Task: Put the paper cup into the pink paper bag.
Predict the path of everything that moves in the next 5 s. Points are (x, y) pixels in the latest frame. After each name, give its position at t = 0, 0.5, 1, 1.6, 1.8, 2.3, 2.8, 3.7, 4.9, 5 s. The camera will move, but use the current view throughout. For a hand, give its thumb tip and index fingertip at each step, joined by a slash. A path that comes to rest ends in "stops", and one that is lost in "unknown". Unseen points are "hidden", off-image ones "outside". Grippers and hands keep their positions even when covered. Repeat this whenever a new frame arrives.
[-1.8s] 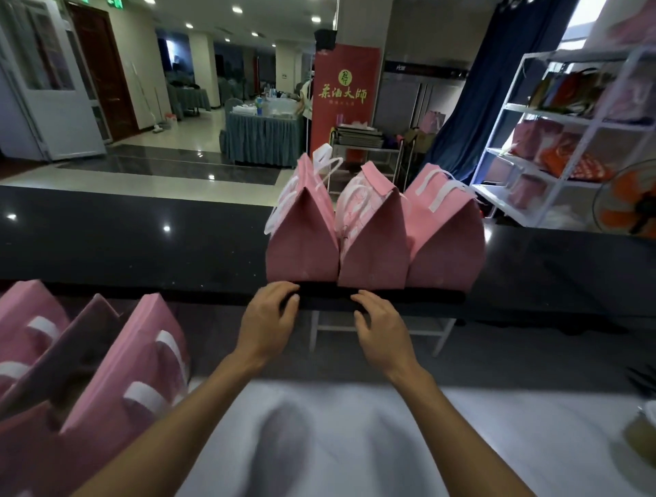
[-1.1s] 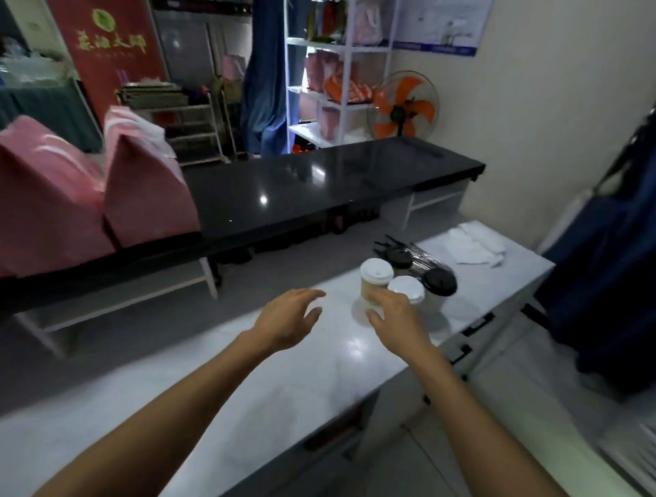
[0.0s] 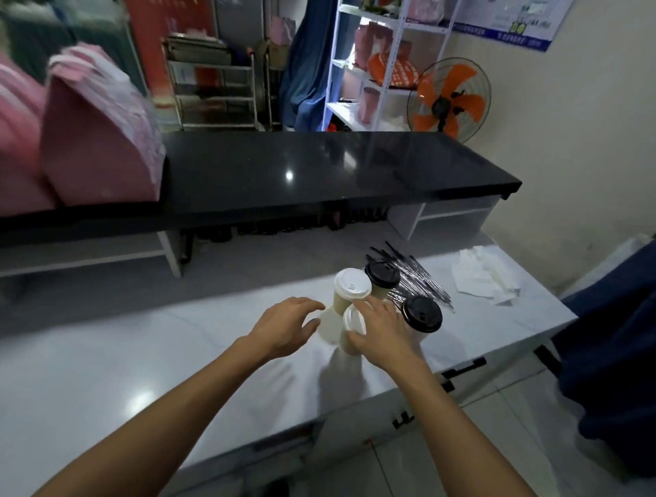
paper cup with white lid: (354, 329) (193, 383) outside outside outside outside outside hidden hidden hidden
left hand: (317, 318)/(323, 304) (149, 405)/(156, 378) outside outside outside outside outside outside outside outside
right hand: (348, 330)/(355, 301) (191, 379)/(191, 332) outside outside outside outside outside outside outside/(20, 382) (43, 438)/(80, 395)

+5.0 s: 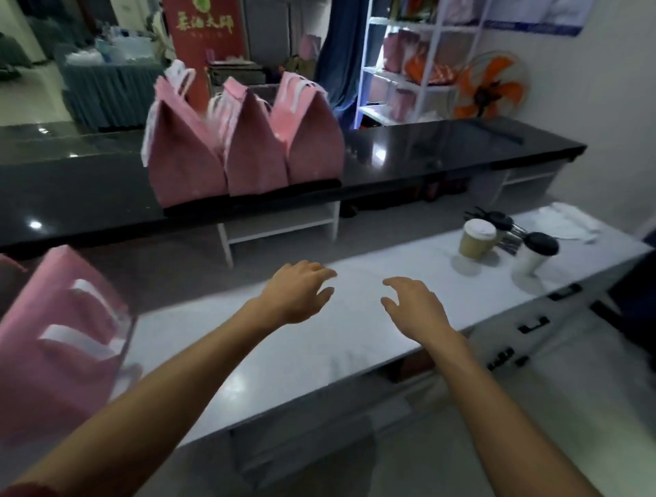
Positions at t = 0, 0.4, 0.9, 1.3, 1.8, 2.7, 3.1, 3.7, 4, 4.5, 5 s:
paper cup with white lid: (477, 238) (477, 238) (477, 238) (477, 238) (475, 240) (415, 273) (343, 337) (179, 342) (99, 295) outside (17, 304)
left hand: (333, 286)/(336, 270) (447, 300)/(447, 289) (501, 288)/(501, 281) (507, 258)/(506, 254) (478, 237)/(472, 235) (425, 272)/(414, 268) (350, 362)/(335, 355) (194, 375)/(179, 367) (95, 356)/(89, 346) outside/(0, 319) (5, 330)/(5, 349)
right hand: (385, 296)/(385, 279) (497, 328)/(495, 310) (539, 306)/(535, 289) (533, 263)/(530, 248) (484, 233)/(475, 216) (425, 265)/(407, 250) (357, 341)/(329, 319) (187, 348)/(149, 314) (107, 299)/(67, 261) outside outside

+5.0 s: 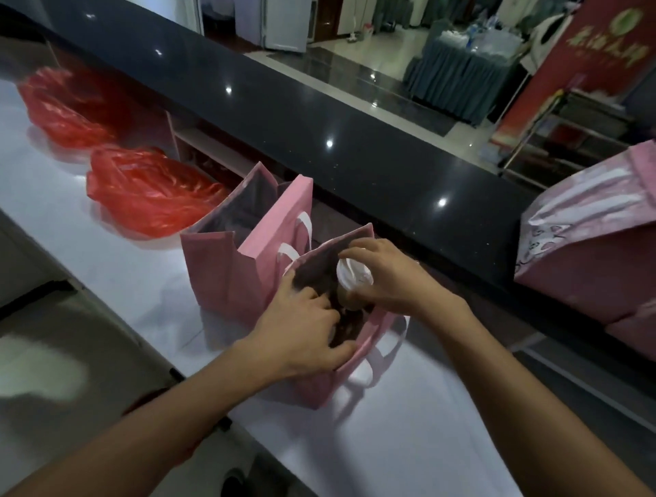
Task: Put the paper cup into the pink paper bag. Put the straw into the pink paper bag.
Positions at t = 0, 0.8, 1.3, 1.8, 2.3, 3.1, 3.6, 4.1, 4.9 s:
pink bag with white handles: (343, 318) (349, 311) (346, 311) (346, 312) (339, 322) (460, 422) stops
paper cup with white lid: (354, 281) (336, 287) (333, 292) (337, 300) hidden hidden hidden hidden hidden
left hand: (359, 335)/(333, 328) (350, 330)/(326, 327) (346, 326)/(322, 328) (343, 325)/(321, 329) (385, 314)/(386, 308) outside outside outside outside
right hand: (345, 292)/(338, 250) (335, 302)/(328, 268) (335, 308)/(323, 277) (341, 314)/(329, 287) (402, 288)/(397, 263) outside outside outside outside

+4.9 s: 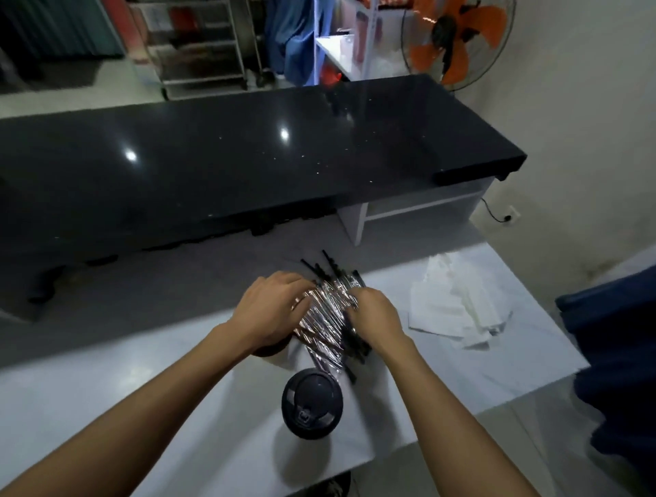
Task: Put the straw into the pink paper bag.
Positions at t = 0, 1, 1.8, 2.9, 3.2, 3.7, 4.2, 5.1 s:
wrapped black straw: hidden hidden (258, 261) outside outside outside hidden outside
left hand: (310, 296)/(311, 289) (293, 292)/(296, 285) (252, 305)/(256, 289) outside outside outside unknown
right hand: (352, 309)/(353, 307) (338, 296)/(338, 300) (285, 275)/(285, 274) outside outside outside unknown

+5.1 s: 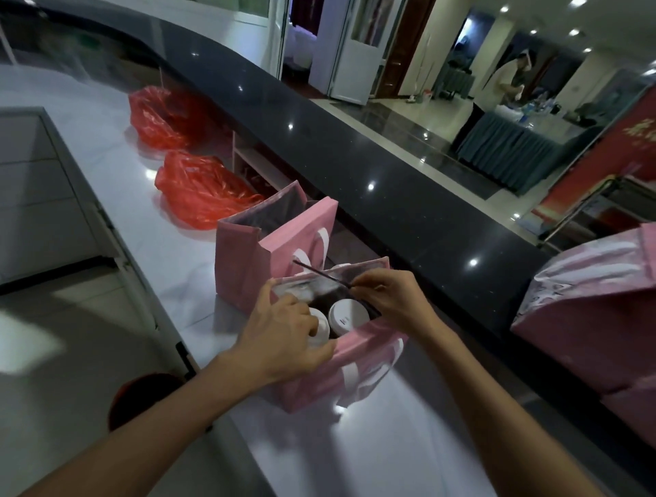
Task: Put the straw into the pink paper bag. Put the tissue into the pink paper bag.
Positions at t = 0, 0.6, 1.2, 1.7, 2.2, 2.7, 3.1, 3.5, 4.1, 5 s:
pink bag with white handles: (338, 338) (338, 339) (341, 352) (352, 383) (344, 390) (344, 390) hidden hidden hidden hidden
wrapped black straw: (328, 277) (353, 351) hidden hidden hidden hidden hidden hidden hidden hidden
left hand: (333, 339)/(305, 339) (332, 350)/(296, 349) (322, 324)/(321, 314) (310, 364)/(327, 355) (461, 462)/(477, 438) outside outside unknown
right hand: (355, 293)/(352, 287) (372, 346)/(362, 345) (349, 343)/(344, 339) (334, 430)/(340, 385) outside/(490, 481) outside unknown

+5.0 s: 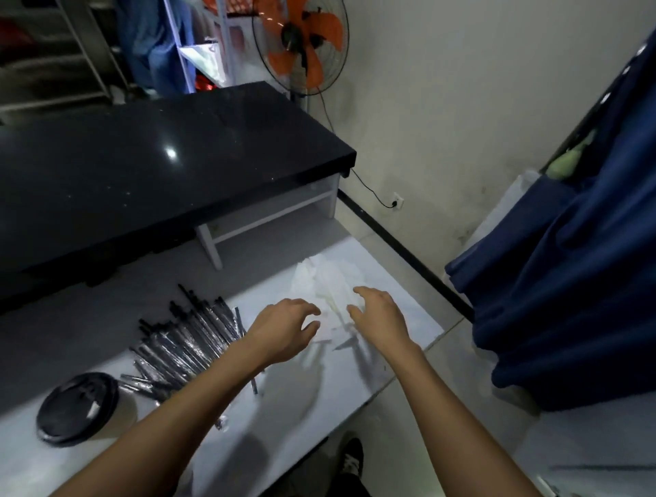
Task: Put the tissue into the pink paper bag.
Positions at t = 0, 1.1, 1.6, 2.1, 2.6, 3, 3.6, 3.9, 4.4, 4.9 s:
white tissues: hidden (321, 289) (302, 311) (318, 300) (325, 274) (308, 271) (306, 292) (292, 309) (88, 448) hidden
left hand: (317, 318)/(319, 308) (310, 283)/(314, 284) (289, 303)/(293, 300) (293, 302)/(296, 300) (297, 290)/(301, 288) (302, 286)/(307, 282) (302, 293)/(304, 286) (273, 317)/(266, 304) outside unknown
right hand: (351, 304)/(357, 286) (315, 282)/(319, 274) (334, 296)/(331, 283) (346, 276)/(346, 282) (341, 248)/(338, 249) (318, 264)/(315, 265) (312, 286)/(318, 291) (294, 302)/(298, 308) (108, 439)/(102, 438) unknown

